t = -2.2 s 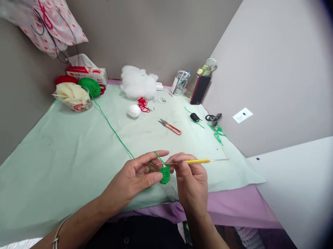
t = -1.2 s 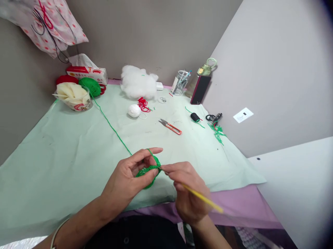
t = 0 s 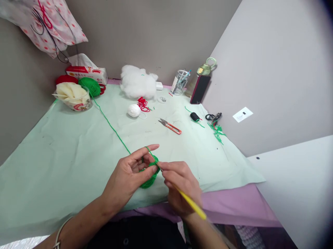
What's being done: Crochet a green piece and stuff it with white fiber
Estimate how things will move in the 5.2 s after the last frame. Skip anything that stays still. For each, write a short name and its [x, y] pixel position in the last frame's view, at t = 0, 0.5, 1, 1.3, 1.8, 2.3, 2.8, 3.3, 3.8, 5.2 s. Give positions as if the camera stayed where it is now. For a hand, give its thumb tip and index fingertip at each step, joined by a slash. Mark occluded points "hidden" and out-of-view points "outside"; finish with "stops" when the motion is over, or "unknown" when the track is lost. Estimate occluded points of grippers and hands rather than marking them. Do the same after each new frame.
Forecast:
yellow-handled crochet hook: [190, 202] [172, 205] [204, 176] [197, 178] [192, 167] [190, 164] [198, 162] [201, 169] [198, 172] [194, 105]
small green crochet piece: [154, 168] [155, 168] [153, 168] [143, 183] [154, 177] [154, 174] [152, 171] [152, 171] [153, 171] [146, 159]
left hand: [160, 164]/[159, 147] [161, 163]/[163, 148] [157, 165]/[160, 146] [146, 186]/[161, 163] [157, 174]/[167, 153] [161, 172]/[165, 151] [157, 166]/[161, 151] [157, 165]/[160, 156] [159, 166]/[162, 149] [153, 153]/[151, 152]
right hand: [168, 179]/[160, 173] [162, 176]/[154, 172] [180, 170]/[172, 168] [177, 180]/[169, 181] [176, 166]/[168, 166] [174, 163]/[167, 163] [183, 160]/[173, 160] [181, 165]/[173, 164] [177, 166]/[168, 167] [183, 98]/[176, 105]

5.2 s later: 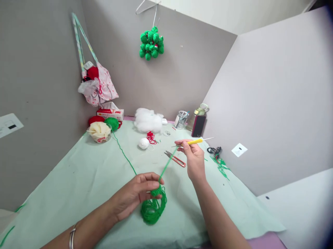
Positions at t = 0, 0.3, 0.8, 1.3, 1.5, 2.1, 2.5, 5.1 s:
yellow-handled crochet hook: [194, 142] [175, 158] [164, 162] stops
small green crochet piece: [156, 190] [134, 151] [130, 139] [135, 143] [137, 144] [153, 157] stops
white yarn ball: [144, 143] [144, 143] [144, 143] [144, 143] [144, 143] [144, 141] [133, 134] hidden
tangle of red yarn: [151, 138] [151, 138] [151, 138] [151, 138] [151, 138] [150, 138] [159, 142] [159, 142]
large clump of white fiber: [148, 121] [148, 121] [148, 121] [148, 121] [148, 121] [148, 121] [148, 121] [141, 119]
left hand: [164, 184]/[162, 184] [134, 145]/[134, 145] [128, 133]/[127, 132] unknown
right hand: [184, 140]/[179, 143] [173, 157]/[174, 155] unknown

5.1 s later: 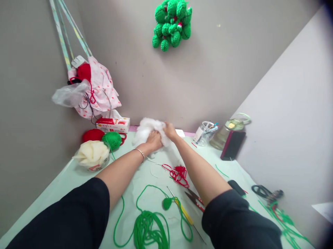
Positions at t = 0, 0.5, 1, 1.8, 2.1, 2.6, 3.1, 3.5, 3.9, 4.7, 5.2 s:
small green crochet piece: [167, 203] [167, 203] [167, 203] [167, 203] [166, 203] [161, 212] [158, 202] [158, 201] [165, 208] [163, 207] [171, 199]
large clump of white fiber: [150, 132] [156, 137] [156, 139] [158, 144] stops
small tuft of white fiber: hidden [170, 115] [184, 119] [148, 173] [125, 220] outside [144, 233] [144, 235] [149, 247] outside [151, 239]
right hand: [160, 120]/[162, 119] [185, 106]/[183, 107] [181, 111]/[179, 111] [159, 198]/[152, 175] [177, 214]/[165, 214] [171, 234]/[171, 240] outside [174, 236]/[171, 221] [168, 230]/[176, 246] [169, 242]/[168, 247] [175, 216]/[181, 221]

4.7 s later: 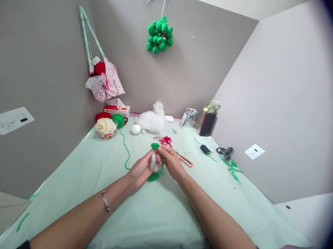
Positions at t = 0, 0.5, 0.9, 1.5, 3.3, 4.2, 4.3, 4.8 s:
small green crochet piece: [155, 147] [160, 147] [152, 152] [160, 145] [169, 139] [162, 144] [163, 144] [157, 150]
small tuft of white fiber: [155, 163] [148, 151] [149, 156] [144, 148] hidden [150, 145] [153, 148] [154, 156]
left hand: [158, 150]/[158, 159] [153, 147]/[149, 143] [152, 144]/[149, 147] [142, 138]/[144, 137] unknown
right hand: [156, 147]/[156, 155] [161, 145]/[164, 151] [154, 152]/[155, 154] [160, 147]/[160, 149] [171, 140]/[170, 144] [164, 145]/[166, 150] [163, 145]/[167, 151] [160, 155]/[157, 157]

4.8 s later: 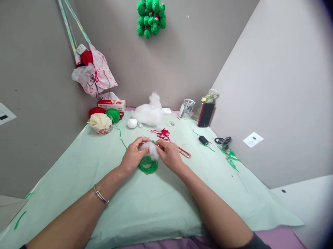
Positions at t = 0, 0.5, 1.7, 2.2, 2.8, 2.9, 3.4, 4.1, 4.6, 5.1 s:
small green crochet piece: [153, 143] hidden [150, 146] hidden hidden hidden [145, 144] [153, 146] [148, 146] [147, 145]
small tuft of white fiber: [150, 149] [149, 151] [147, 152] [153, 148] [151, 151] [150, 149] [145, 151] [151, 155] [149, 156] [147, 154]
left hand: [151, 149]/[151, 143] [148, 149]/[147, 147] [149, 144]/[148, 145] [152, 142]/[152, 144] [151, 146]/[149, 146] [149, 144]/[146, 145] [146, 142]/[143, 143] [151, 149]/[148, 148] [149, 148]/[145, 147] [147, 146]/[141, 146]

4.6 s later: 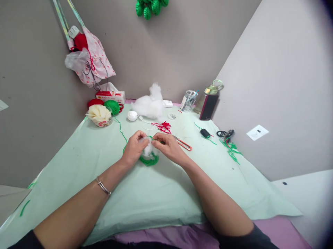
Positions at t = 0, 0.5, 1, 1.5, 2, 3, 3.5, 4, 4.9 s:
small tuft of white fiber: [150, 149] [148, 146] [145, 146] [150, 148] [148, 147] [147, 147] [147, 149] [148, 142] [151, 148]
left hand: [150, 140]/[146, 139] [148, 138]/[142, 138] [149, 134]/[145, 138] [153, 142]/[148, 140] [152, 138]/[146, 139] [152, 139]/[145, 139] [153, 140]/[146, 140] [150, 132]/[148, 138] [153, 140]/[150, 140]
right hand: [154, 143]/[155, 146] [154, 140]/[159, 144] [153, 144]/[153, 145] [154, 142]/[157, 145] [155, 144]/[154, 146] [152, 144]/[152, 148] [157, 135]/[160, 138] [156, 140]/[161, 145] [157, 142]/[161, 145]

